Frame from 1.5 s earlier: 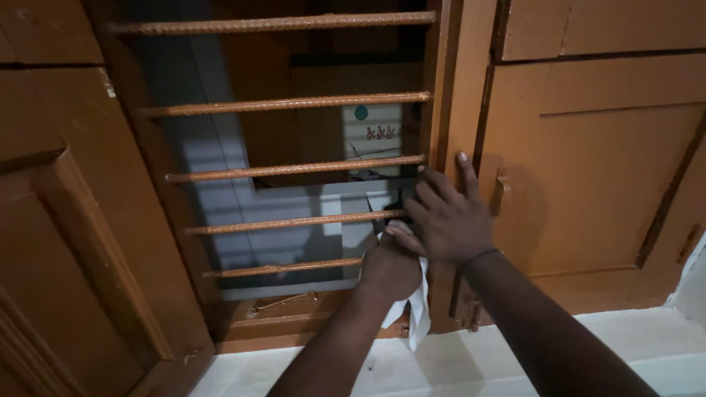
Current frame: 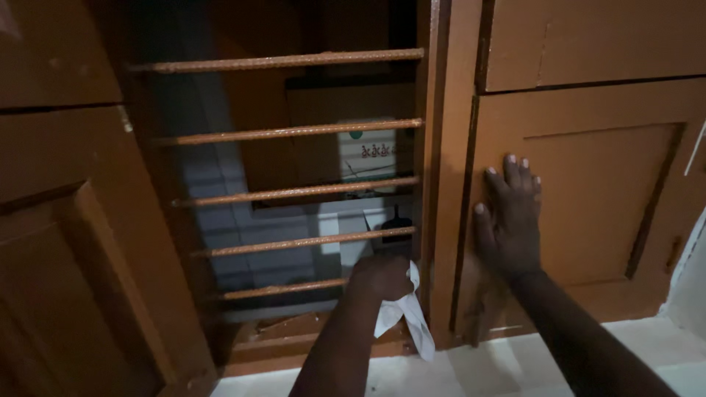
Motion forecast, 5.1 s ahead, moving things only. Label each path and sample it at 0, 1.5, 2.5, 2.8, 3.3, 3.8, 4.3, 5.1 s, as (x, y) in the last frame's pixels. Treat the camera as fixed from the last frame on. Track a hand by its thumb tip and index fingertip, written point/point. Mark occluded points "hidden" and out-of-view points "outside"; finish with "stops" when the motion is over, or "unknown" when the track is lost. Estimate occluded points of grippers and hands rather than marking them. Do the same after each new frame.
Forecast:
white cloth: (406, 311) (397, 251) (416, 319) (403, 266) (381, 298) (278, 315) (225, 301) (252, 304)
left hand: (407, 285)/(402, 274) (427, 275)/(410, 243) (425, 327)/(411, 292) (419, 280)/(409, 249) (368, 287)/(365, 274) (271, 289)/(270, 280) (254, 303)/(252, 279) (268, 292)/(263, 278)

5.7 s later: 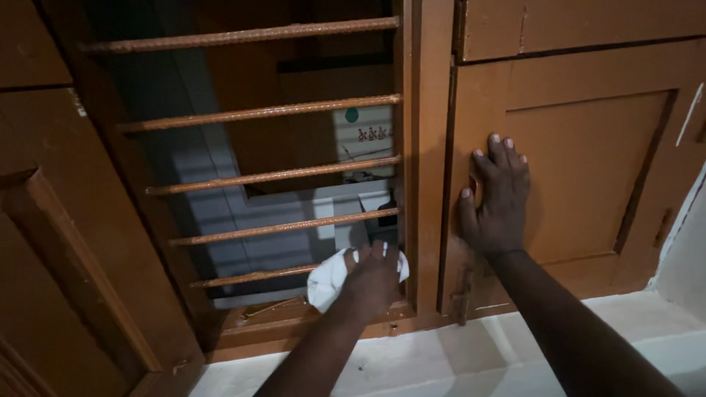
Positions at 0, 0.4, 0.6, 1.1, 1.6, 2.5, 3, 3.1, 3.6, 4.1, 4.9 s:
white cloth: (344, 276) (364, 305) (368, 297) (367, 296) (307, 312) (380, 317) (320, 325) (286, 334) (266, 340) (367, 324) (373, 322)
left hand: (387, 280)/(390, 252) (395, 322)/(392, 285) (405, 307)/(395, 279) (396, 307)/(393, 279) (326, 326)/(330, 293) (418, 338)/(415, 307) (350, 344)/(347, 312) (318, 345)/(312, 314) (307, 337)/(289, 317) (398, 351)/(393, 314) (394, 344)/(400, 317)

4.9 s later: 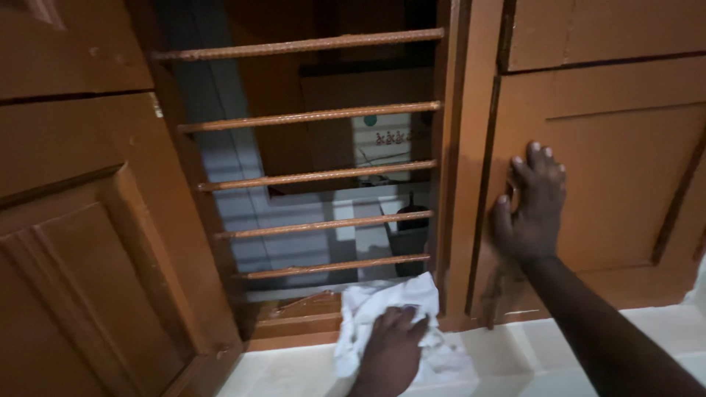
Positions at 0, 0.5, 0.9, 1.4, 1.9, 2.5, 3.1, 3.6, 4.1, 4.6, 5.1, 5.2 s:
white cloth: (395, 324) (328, 322) (383, 327) (405, 329) (412, 336) (404, 344) (278, 354) (367, 334) (281, 351) (337, 336) (352, 335) (360, 335)
left hand: (415, 348)/(422, 321) (347, 349)/(360, 317) (418, 368)/(417, 341) (438, 375)/(437, 355) (447, 362)/(446, 352) (448, 365)/(439, 352) (282, 354)/(272, 347) (399, 360)/(402, 334) (291, 348)/(281, 333) (375, 345)/(376, 305) (374, 317)/(370, 298) (391, 326)/(388, 308)

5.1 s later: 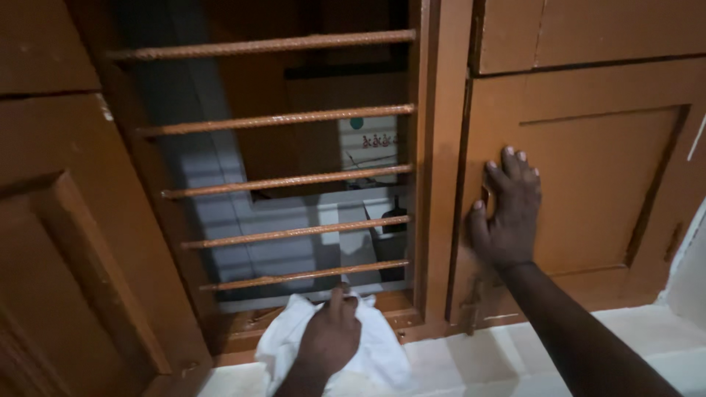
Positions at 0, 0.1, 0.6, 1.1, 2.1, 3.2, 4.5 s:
white cloth: (335, 344) (344, 343) (342, 344) (312, 338) (353, 323) (333, 327) (290, 353)
left hand: (358, 324)/(353, 305) (375, 333)/(372, 314) (379, 348)/(382, 320) (342, 348)/(347, 323) (383, 286)/(376, 280) (360, 307)/(356, 296) (287, 316)/(264, 301)

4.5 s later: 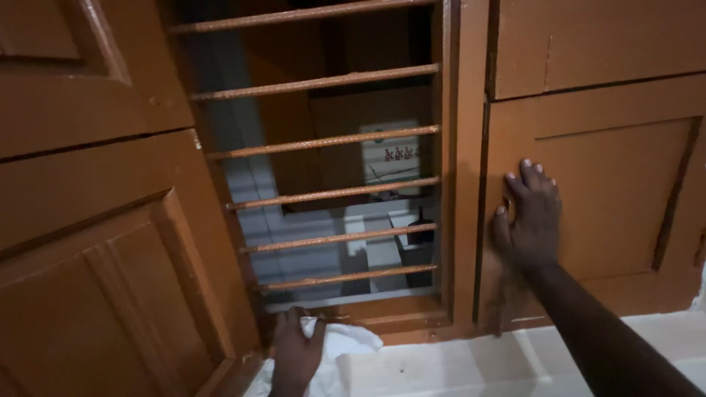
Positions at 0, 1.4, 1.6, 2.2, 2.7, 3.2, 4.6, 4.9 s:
white cloth: (322, 353) (368, 396) (374, 316) (281, 301) (329, 306) (358, 310) (402, 305) (360, 313)
left hand: (319, 318)/(298, 303) (345, 360)/(326, 366) (333, 355)/(302, 329) (325, 341)/(308, 309) (324, 342)/(308, 311) (325, 341)/(301, 317) (319, 341)/(300, 316) (316, 339)/(301, 312)
right hand: (501, 208)/(513, 175) (363, 377)/(365, 347) (371, 327)/(376, 296) (276, 285)/(288, 291) (315, 296)/(317, 295) (337, 300)/(343, 299) (387, 326)/(382, 299) (338, 335)/(337, 315)

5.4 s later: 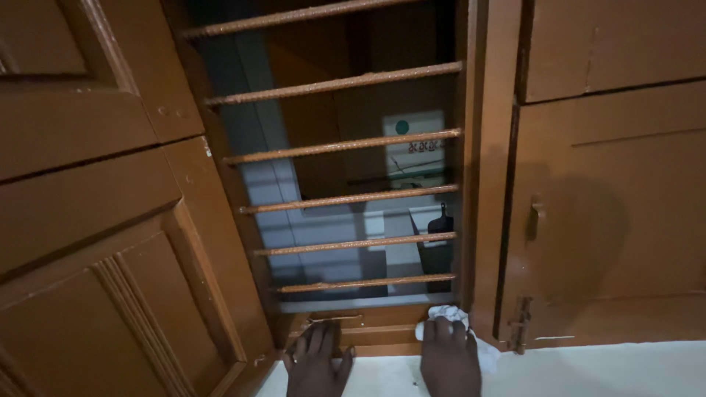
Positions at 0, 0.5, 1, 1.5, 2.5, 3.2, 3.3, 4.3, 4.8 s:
white cloth: (452, 326) (428, 332) (402, 335) (658, 43) outside hidden hidden hidden hidden
brown wooden shutter with arched panel: (618, 46) (618, 46) (618, 46) (618, 46) outside outside outside outside outside
left hand: (350, 349)/(333, 321) (348, 352)/(332, 322) (343, 343)/(335, 320) (504, 234)/(483, 186) outside unknown
right hand: (432, 341)/(433, 318) (400, 344)/(401, 318) (400, 346)/(393, 324) outside unknown

